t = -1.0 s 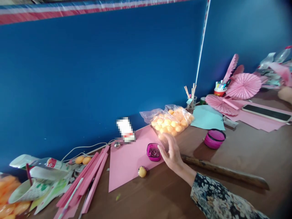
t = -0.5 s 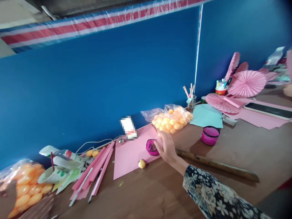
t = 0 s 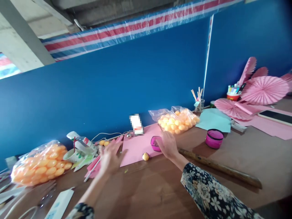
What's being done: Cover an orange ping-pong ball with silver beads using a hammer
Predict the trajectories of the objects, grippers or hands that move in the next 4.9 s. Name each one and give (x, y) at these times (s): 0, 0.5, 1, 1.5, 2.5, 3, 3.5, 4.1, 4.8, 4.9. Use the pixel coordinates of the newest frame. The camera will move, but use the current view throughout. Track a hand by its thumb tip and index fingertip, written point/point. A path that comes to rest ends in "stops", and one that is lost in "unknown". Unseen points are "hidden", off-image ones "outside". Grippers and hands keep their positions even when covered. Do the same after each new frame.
small magenta mesh container: (156, 144) (156, 143) (157, 144) (158, 146) (157, 146) (156, 146) (153, 145) stops
pile of silver beads: hidden hidden hidden hidden hidden hidden (155, 144) (151, 146) (152, 151) (151, 152)
left hand: (124, 149)/(121, 142) (144, 155)/(143, 150) (143, 157)/(140, 150) (146, 158)/(143, 152) (146, 158)/(143, 152) (145, 158)/(143, 152) (146, 159)/(144, 153) (146, 159)/(144, 154) (145, 158)/(143, 150) (145, 158)/(143, 150)
right hand: (159, 139)/(160, 132) (155, 146)/(156, 136) (157, 138)/(156, 139) (152, 142)/(155, 139) unknown

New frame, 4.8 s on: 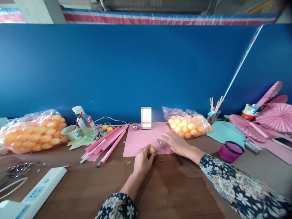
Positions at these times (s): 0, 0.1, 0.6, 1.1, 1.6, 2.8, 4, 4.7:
orange ping-pong ball with silver studs: (151, 150) (151, 150) (151, 150) (149, 148) (149, 148) (147, 148) (151, 148) (157, 153)
small magenta mesh container: (162, 142) (163, 142) (181, 139) (198, 140) (199, 141) (200, 137) stops
left hand: (153, 153)/(151, 145) (153, 153)/(151, 145) (153, 153)/(151, 145) (151, 151)/(148, 144) (152, 151)/(149, 144) (149, 151)/(146, 142) (152, 148)/(149, 142) (160, 154)/(157, 148)
right hand: (169, 142)/(158, 138) (171, 143)/(159, 136) (182, 141)/(184, 129) (194, 142)/(199, 132) (197, 151)/(194, 144) (165, 160)/(159, 156) (160, 154)/(157, 154) (163, 148)/(162, 150)

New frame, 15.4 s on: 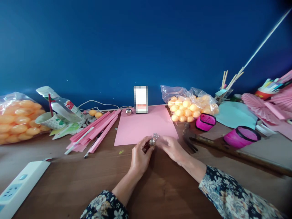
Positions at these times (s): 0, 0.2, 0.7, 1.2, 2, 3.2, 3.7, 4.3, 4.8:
orange ping-pong ball with silver studs: (152, 142) (152, 143) (153, 142) (152, 141) (153, 143) (146, 137) (148, 138) (151, 140) (151, 140)
left hand: (154, 147)/(153, 137) (154, 147)/(153, 137) (154, 147)/(153, 137) (153, 143)/(152, 136) (152, 142)/(152, 136) (145, 137)/(144, 129) (148, 140)/(146, 131) (153, 143)/(150, 133) (154, 144)/(151, 133)
right hand: (156, 142)/(155, 143) (155, 142)/(154, 142) (155, 141)/(154, 141) (157, 142)/(156, 142) (156, 147)/(153, 137) (162, 136)/(161, 138) (162, 137)/(159, 138) (157, 142)/(156, 143) (157, 142)/(156, 143)

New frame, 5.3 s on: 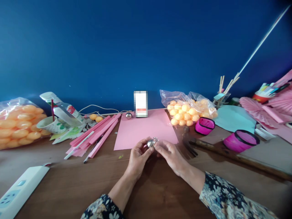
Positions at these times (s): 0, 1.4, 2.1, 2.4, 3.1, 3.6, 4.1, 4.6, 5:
left hand: (153, 148)/(151, 138) (154, 149)/(150, 137) (154, 149)/(150, 137) (153, 148)/(150, 137) (153, 149)/(151, 138) (153, 149)/(151, 138) (149, 145)/(151, 137) stops
right hand: (156, 146)/(155, 148) (155, 146)/(155, 149) (155, 146)/(155, 150) (156, 146)/(155, 150) (155, 147)/(154, 150) (155, 146)/(156, 149) (157, 145)/(157, 147) (153, 151)/(155, 145) (155, 151)/(155, 140)

